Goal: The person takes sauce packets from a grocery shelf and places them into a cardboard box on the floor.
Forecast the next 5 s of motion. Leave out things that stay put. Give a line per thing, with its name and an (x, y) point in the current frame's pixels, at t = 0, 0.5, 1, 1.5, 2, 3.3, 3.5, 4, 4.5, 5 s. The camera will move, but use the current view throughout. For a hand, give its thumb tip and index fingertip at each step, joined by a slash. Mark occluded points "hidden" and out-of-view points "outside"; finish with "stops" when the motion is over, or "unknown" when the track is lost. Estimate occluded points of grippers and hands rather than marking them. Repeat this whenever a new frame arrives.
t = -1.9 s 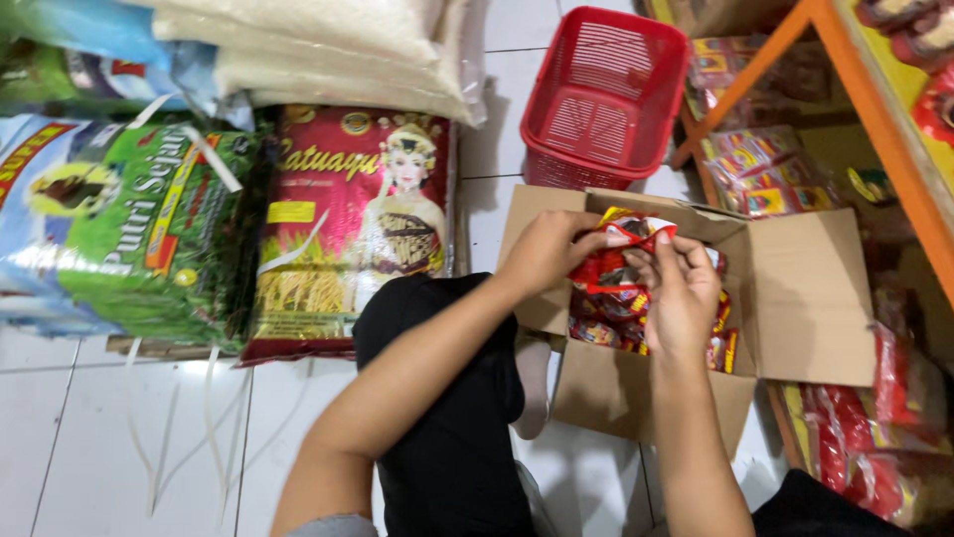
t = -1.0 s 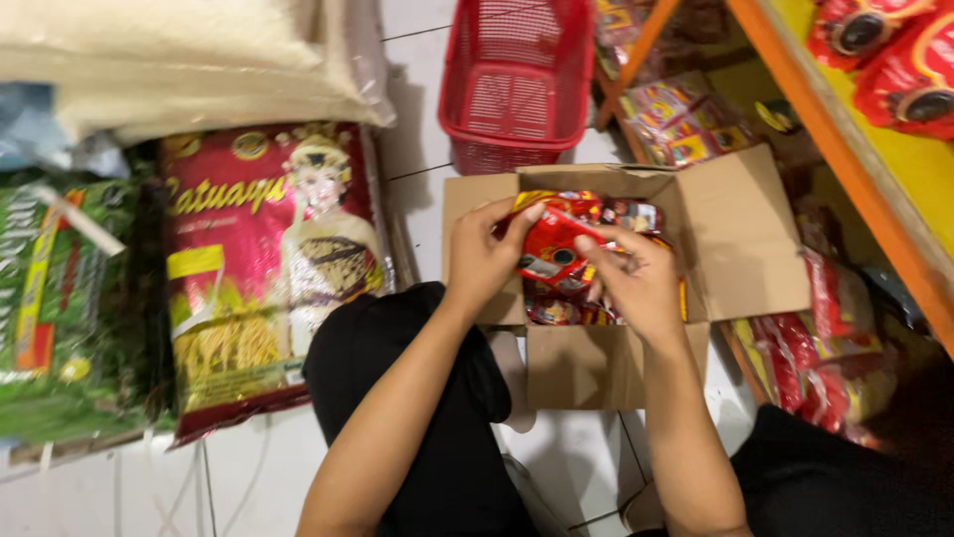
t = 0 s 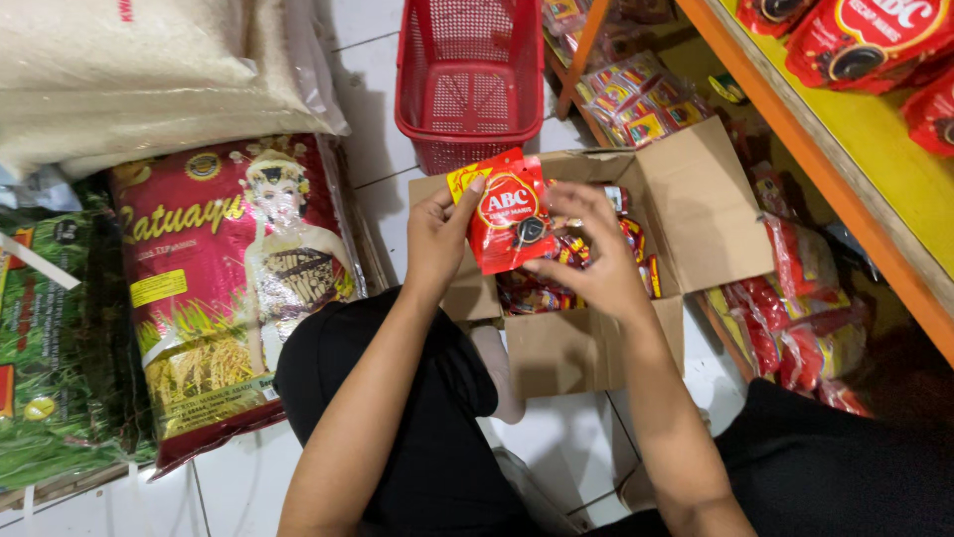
small red ABC sauce pouch: (498, 221) (543, 248) (549, 244) (514, 179) (503, 157) (501, 169) (496, 164) (515, 178) (616, 208) (740, 246)
small red ABC sauce pouch: (510, 209) (554, 243) (558, 240) (519, 176) (508, 155) (504, 166) (500, 161) (521, 174) (622, 206) (747, 246)
small red ABC sauce pouch: hidden hidden hidden hidden hidden hidden (516, 232) (585, 230) (738, 203) (835, 214)
small red ABC sauce pouch: hidden hidden hidden hidden hidden hidden hidden (564, 229) (721, 210) (814, 220)
left hand: (478, 186)/(492, 190) (536, 218)/(539, 217) (545, 208)/(546, 211) (506, 168)/(506, 170) (491, 150)/(489, 140) (495, 155)/(502, 144) (489, 151)/(497, 141) (513, 144)/(512, 149) (735, 146)/(688, 162) (818, 178)/(798, 199)
right hand: (532, 267)/(548, 208) (564, 222)/(557, 215) (555, 228)/(555, 213) (545, 271)/(544, 229) (559, 278)/(544, 260) (506, 236)/(506, 228) (524, 226)/(522, 219) (601, 198)/(595, 187) (769, 135)/(770, 133) (888, 142)/(896, 139)

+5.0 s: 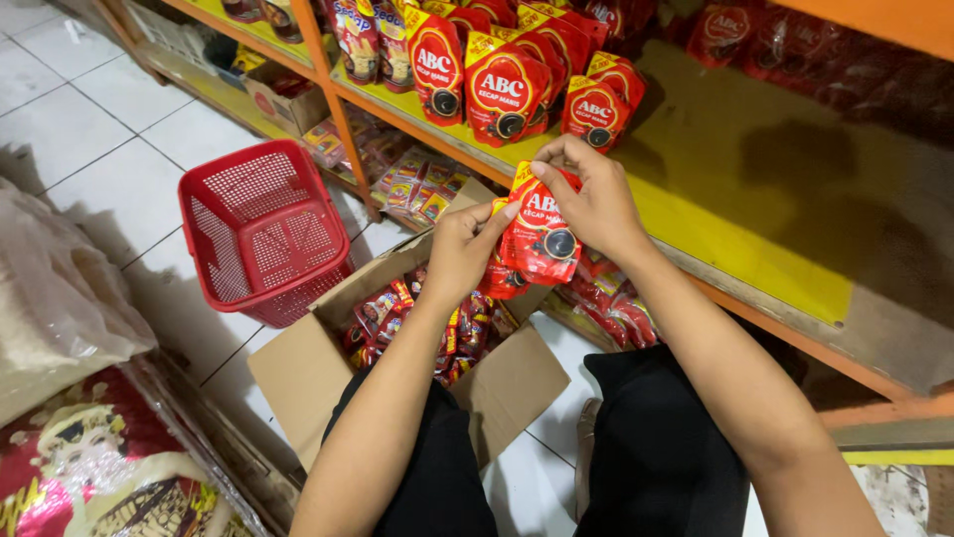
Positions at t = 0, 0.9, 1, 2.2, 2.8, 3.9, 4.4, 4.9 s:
small red ABC sauce pouch: (501, 274) (499, 293) (498, 294) (474, 249) (482, 250) (475, 233) stops
small red ABC sauce pouch: (505, 272) (505, 287) (504, 287) (478, 247) (487, 248) (482, 224) stops
small red ABC sauce pouch: (544, 224) (530, 183) (529, 181) (585, 128) (601, 108) (602, 98) hidden hidden
small red ABC sauce pouch: (534, 234) (529, 246) (528, 246) (502, 177) (512, 179) (582, 130) (586, 113) (602, 104)
left hand: (513, 208)/(520, 223) (503, 218)/(514, 229) (500, 216)/(504, 232) (461, 190)/(452, 212) (470, 191)/(459, 209) (461, 193)/(456, 215) (473, 191)/(471, 208) (469, 193)/(457, 222)
right hand: (538, 168)/(544, 163) (546, 128)/(550, 130) (548, 126)/(553, 127) (570, 157)/(593, 133) (581, 137)/(616, 116) (582, 138)/(590, 133) (566, 146)/(614, 115) (580, 137)/(627, 109)

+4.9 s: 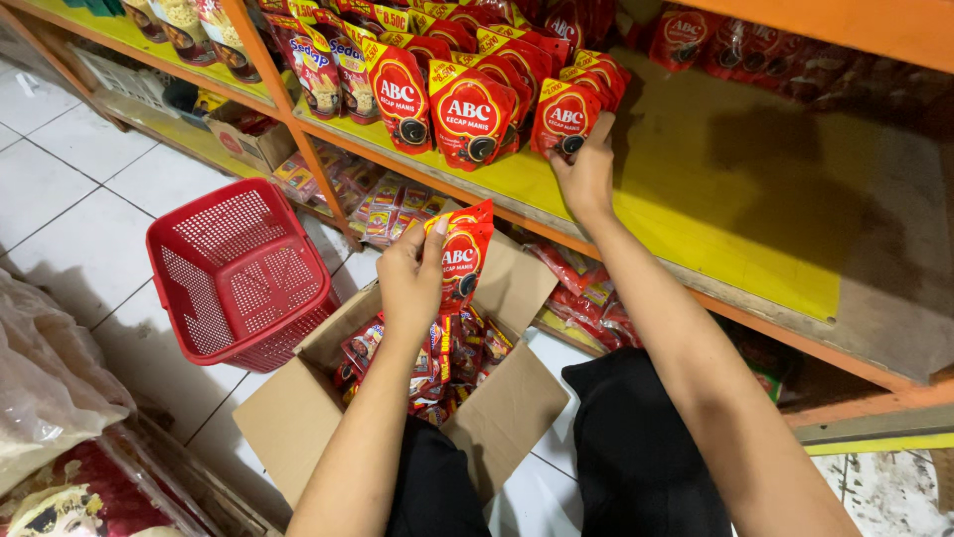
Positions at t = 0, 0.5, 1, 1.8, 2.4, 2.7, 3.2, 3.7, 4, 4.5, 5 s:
small red ABC sauce pouch: (459, 261) (455, 259) (458, 254) (453, 255) (462, 251) (461, 249) (461, 252) (454, 253) (451, 253) (472, 238) (548, 145)
small red ABC sauce pouch: (464, 254) (458, 252) (465, 247) (558, 141) (550, 128) (554, 127) (556, 122) (567, 113) (567, 111) (560, 122) (560, 122)
small red ABC sauce pouch: (566, 118) (551, 132) (551, 132) hidden hidden hidden hidden hidden hidden hidden hidden
left hand: (441, 223)/(431, 253) (434, 219)/(439, 236) (432, 221)/(438, 218) (435, 224)/(441, 229) (444, 221)/(449, 223) (443, 219)/(449, 227) (444, 221)/(450, 226) (436, 223)/(442, 231) (432, 223)/(437, 234) (447, 214)/(458, 216) (472, 223)/(445, 202)
right hand: (548, 150)/(592, 119) (535, 167)/(560, 132) (491, 221)/(485, 226) (544, 171)/(581, 142) (536, 155)/(577, 128) (532, 151)/(593, 109) (542, 168)/(522, 137) (564, 157)/(540, 126) (554, 164)/(527, 139) (498, 222)/(484, 199) (551, 154)/(559, 149)

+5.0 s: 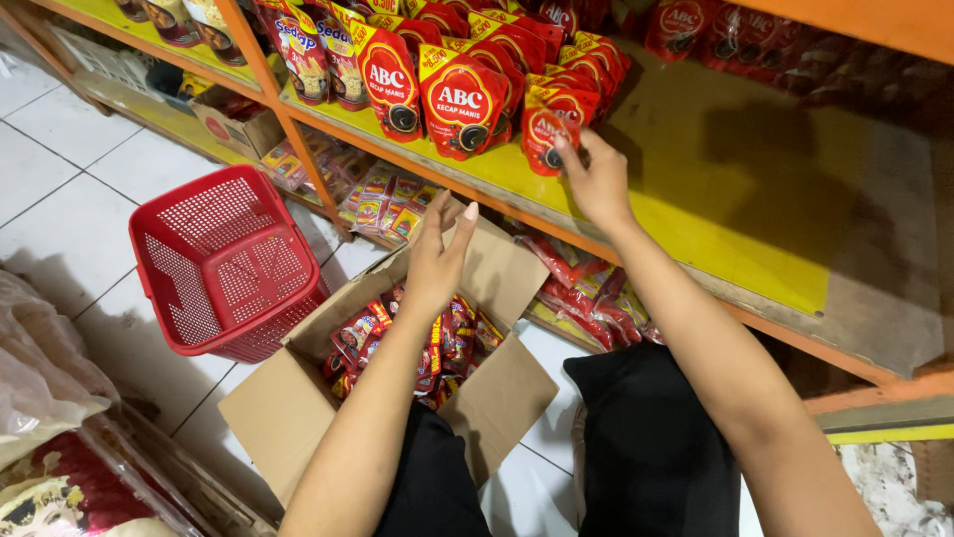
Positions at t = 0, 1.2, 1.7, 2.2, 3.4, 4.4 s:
left hand: (472, 211)/(444, 190) (475, 245)/(456, 218) (403, 288)/(380, 238) (350, 353)/(330, 308) (361, 417)/(361, 372) (378, 400)/(363, 342)
right hand: (553, 144)/(560, 138) (546, 156)/(581, 128) (457, 279)/(441, 250) (404, 372)/(389, 336) (392, 354)/(368, 353) (402, 344)/(400, 338)

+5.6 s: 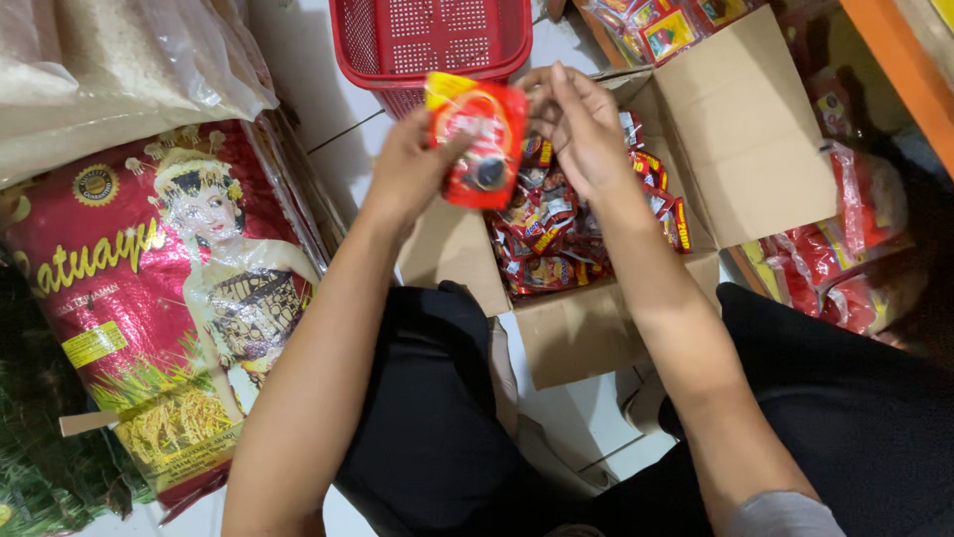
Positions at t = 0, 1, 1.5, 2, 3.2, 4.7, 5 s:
small red ABC sauce pouch: (477, 140) (466, 113) (488, 156) (474, 124) (455, 123) (550, 133) (686, 120)
small red ABC sauce pouch: hidden (545, 151) (509, 155) (483, 117) (465, 116) (624, 124) (768, 83)
left hand: (477, 135)/(474, 114) (450, 97)/(458, 100) (491, 125)/(487, 119) (460, 101)/(452, 92) (444, 103)/(442, 98) (545, 76)/(563, 81) (713, 43)/(702, 47)
right hand: (560, 87)/(547, 116) (581, 125)/(573, 125) (543, 95)/(530, 101) (508, 188)/(510, 185) (560, 221)/(581, 173) (656, 74)/(674, 26) (843, 18)/(834, 1)

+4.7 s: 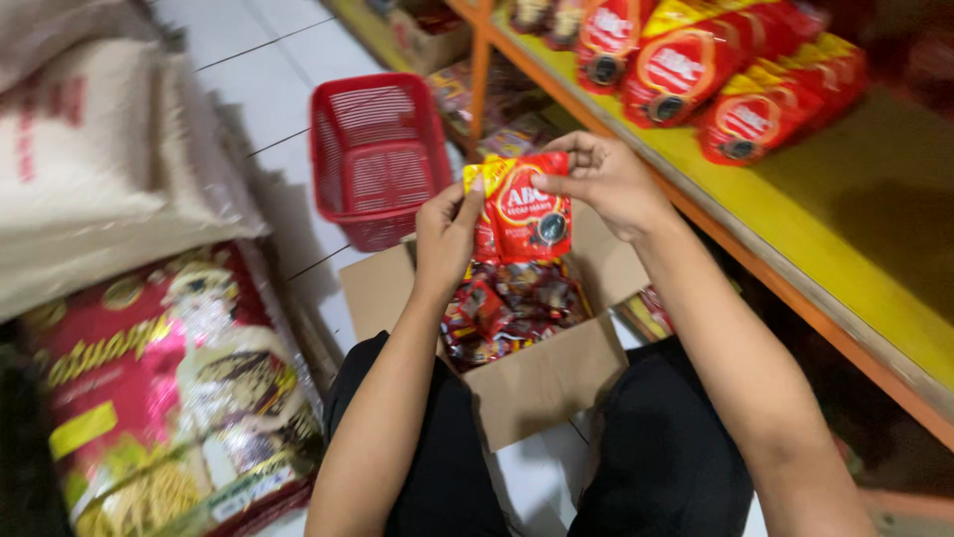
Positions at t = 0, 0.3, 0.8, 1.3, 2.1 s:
small red ABC sauce pouch: (486, 218) (563, 201) (632, 202) (630, 180) (622, 183)
small red ABC sauce pouch: (529, 207) (602, 178) (676, 174) (738, 128) (752, 110)
left hand: (477, 185)/(490, 188) (563, 159)/(562, 163) (636, 153)/(629, 155) (616, 152)/(604, 169) (608, 155)/(597, 171)
right hand: (539, 177)/(543, 154) (628, 144)/(624, 137) (713, 159)/(702, 185) (730, 143)/(801, 123) (705, 162)/(698, 133)

